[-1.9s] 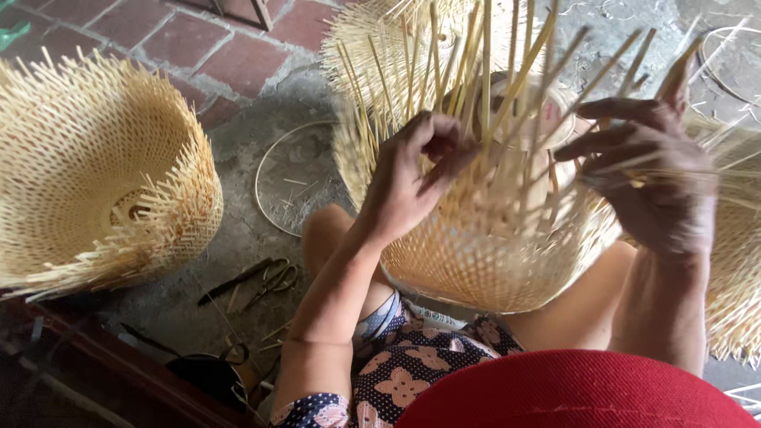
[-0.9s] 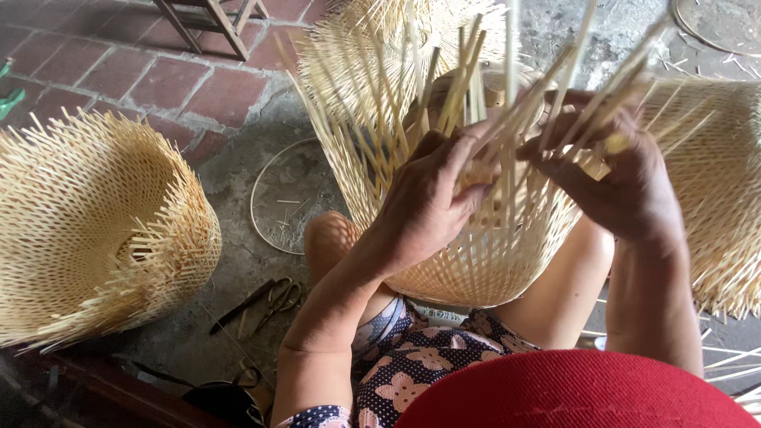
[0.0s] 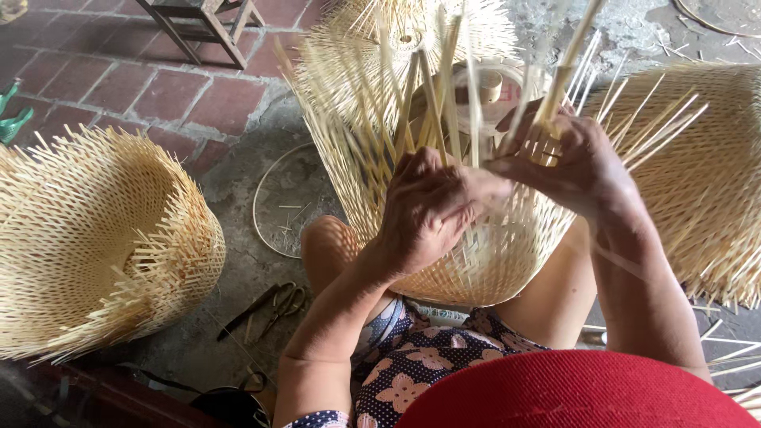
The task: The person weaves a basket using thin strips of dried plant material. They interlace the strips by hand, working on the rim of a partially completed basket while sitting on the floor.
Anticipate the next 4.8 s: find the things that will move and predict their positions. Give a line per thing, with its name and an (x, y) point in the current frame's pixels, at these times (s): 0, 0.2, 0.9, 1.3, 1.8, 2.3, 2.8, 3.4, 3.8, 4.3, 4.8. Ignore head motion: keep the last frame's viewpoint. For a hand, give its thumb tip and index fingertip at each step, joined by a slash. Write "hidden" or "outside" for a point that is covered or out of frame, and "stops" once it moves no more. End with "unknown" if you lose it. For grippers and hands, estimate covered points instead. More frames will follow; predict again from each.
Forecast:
partially woven bamboo basket: (458, 220) (454, 220) (444, 220) (457, 212) (445, 219) (457, 216) (437, 234) (473, 218) (470, 223) (466, 217) (449, 214)
left hand: (501, 202)/(492, 188) (491, 181)/(477, 160) (483, 190)/(468, 141) (466, 182)/(466, 185) (452, 173)/(444, 157) (423, 172)/(432, 168) (378, 159)/(364, 140) (373, 167)/(359, 143) (387, 178)/(377, 146) (462, 178)/(451, 138) (465, 189)/(451, 144)
right hand: (509, 171)/(519, 161) (505, 158)/(529, 150) (488, 159)/(498, 148) (468, 155)/(470, 123) (483, 148)/(477, 142) (418, 160)/(420, 110) (400, 170)/(380, 160) (457, 186)/(442, 184) (514, 164)/(512, 161) (525, 145)/(536, 147) (517, 142)/(525, 150)

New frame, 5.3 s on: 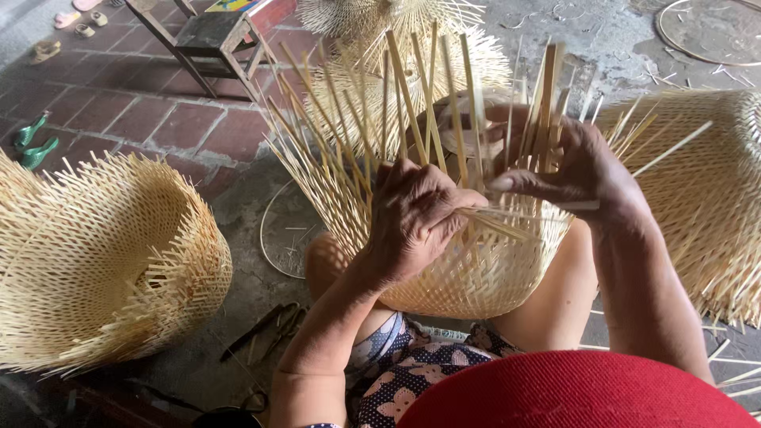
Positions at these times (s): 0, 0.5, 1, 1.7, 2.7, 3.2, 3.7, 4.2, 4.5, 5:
left hand: (480, 215)/(477, 201) (474, 198)/(465, 194) (467, 198)/(461, 188) (455, 193)/(447, 182) (403, 165)/(378, 134) (476, 198)/(470, 169) (487, 203)/(475, 177) (485, 209)/(465, 191) (455, 185)/(446, 178) (468, 196)/(459, 177)
right hand: (504, 181)/(502, 137) (494, 165)/(490, 125) (484, 168)/(485, 149) (461, 163)/(467, 141) (444, 162)/(446, 150) (529, 164)/(535, 156) (508, 183)/(511, 152) (519, 174)/(526, 164) (509, 153)/(515, 145) (500, 162)/(501, 147)

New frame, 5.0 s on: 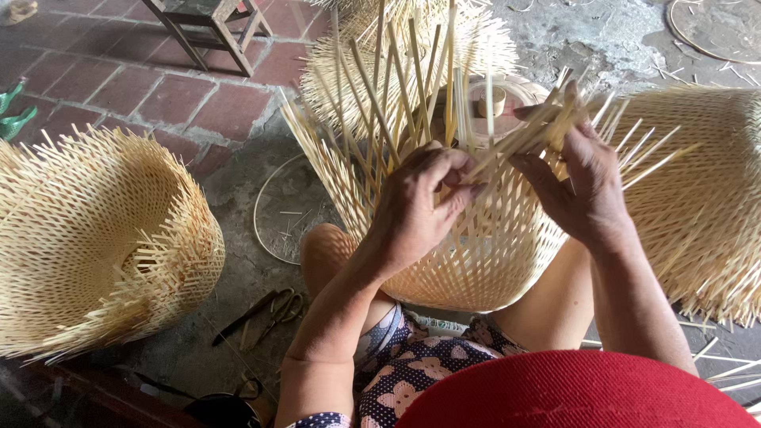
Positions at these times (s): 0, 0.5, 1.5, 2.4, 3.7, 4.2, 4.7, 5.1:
left hand: (475, 187)/(467, 167) (467, 184)/(463, 161) (427, 154)/(408, 120) (467, 187)/(463, 141) (475, 182)/(467, 156) (468, 185)/(480, 181) (452, 207)/(444, 175) (467, 241)/(449, 193)
right hand: (512, 152)/(514, 137) (505, 156)/(524, 158) (489, 147)/(496, 147) (534, 159)/(542, 157) (499, 163)/(511, 153) (486, 151)/(492, 135) (490, 148)/(486, 129) (491, 148)/(491, 128)

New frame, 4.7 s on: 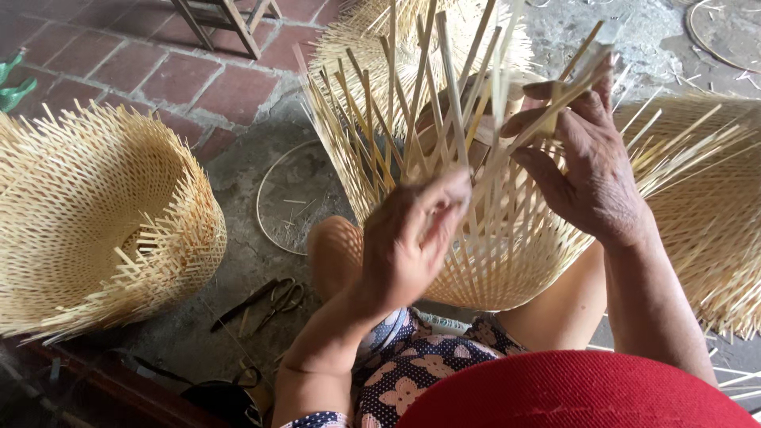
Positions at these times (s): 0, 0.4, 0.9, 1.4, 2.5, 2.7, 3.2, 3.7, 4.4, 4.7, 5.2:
partially woven bamboo basket: (476, 220) (468, 210) (471, 213) (476, 216) (465, 220) (469, 224) (460, 224) (461, 224) (460, 228) (456, 236) (474, 225)
left hand: (468, 204)/(465, 171) (480, 240)/(466, 190) (476, 248)/(464, 195) (499, 187)/(490, 178) (471, 183)/(465, 146) (472, 190)/(469, 182) (471, 177)/(464, 170) (463, 173)/(455, 169) (422, 138)/(411, 111) (465, 201)/(460, 191) (513, 203)/(504, 168)
right hand: (512, 146)/(510, 125) (514, 145)/(517, 125) (520, 138)/(524, 123) (506, 152)/(527, 135) (506, 145)/(514, 146) (508, 153)/(511, 131) (492, 141)/(511, 119) (487, 141)/(502, 121) (476, 149)/(476, 137) (569, 167)/(573, 153) (573, 173)/(570, 162)

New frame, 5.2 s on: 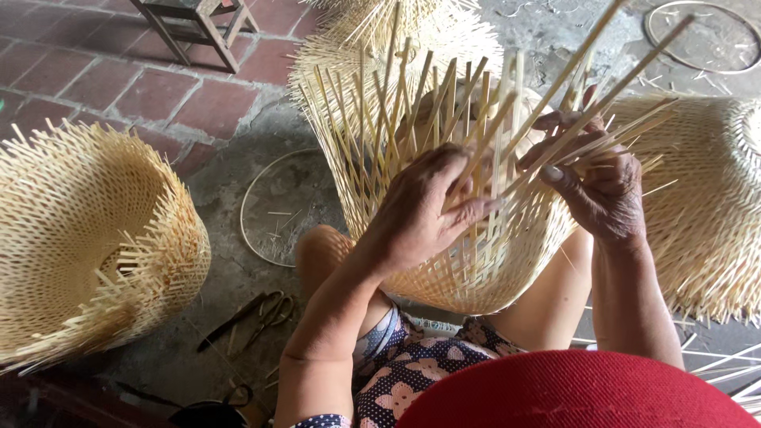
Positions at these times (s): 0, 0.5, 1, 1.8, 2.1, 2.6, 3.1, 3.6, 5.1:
left hand: (493, 203)/(483, 170) (487, 205)/(472, 194) (491, 198)/(481, 181) (478, 206)/(462, 143) (478, 201)/(453, 146) (473, 192)/(466, 180) (472, 193)/(464, 185) (438, 159)/(432, 132) (471, 195)/(471, 171)
right hand: (548, 173)/(544, 163) (525, 176)/(531, 146) (509, 166)/(517, 152) (510, 181)/(519, 170) (507, 175)/(519, 165) (500, 160)/(515, 155) (483, 164)/(492, 140) (487, 148)/(494, 144) (535, 161)/(545, 165)

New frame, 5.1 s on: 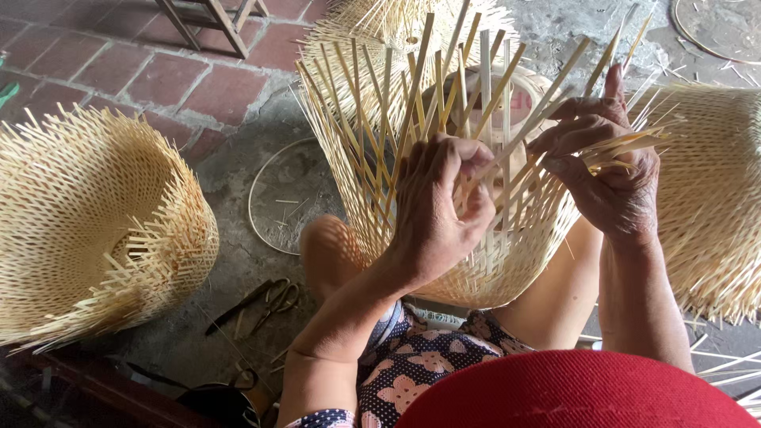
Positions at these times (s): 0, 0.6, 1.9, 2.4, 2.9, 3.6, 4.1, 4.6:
partially woven bamboo basket: (458, 220) (462, 217) (460, 217) (452, 223) (458, 211) (465, 238) (469, 223) (471, 226)
left hand: (478, 187)/(479, 162) (499, 191)/(488, 180) (479, 171)/(463, 135) (511, 217)/(498, 209) (504, 195)/(494, 182) (495, 191)/(487, 156) (521, 190)/(499, 119) (510, 203)/(484, 161)
right hand: (545, 152)/(555, 156) (530, 168)/(545, 138) (505, 153)/(513, 141) (565, 176)/(566, 176) (524, 179)/(537, 176) (644, 193)/(659, 180) (579, 155)/(588, 140) (565, 153)/(571, 142)

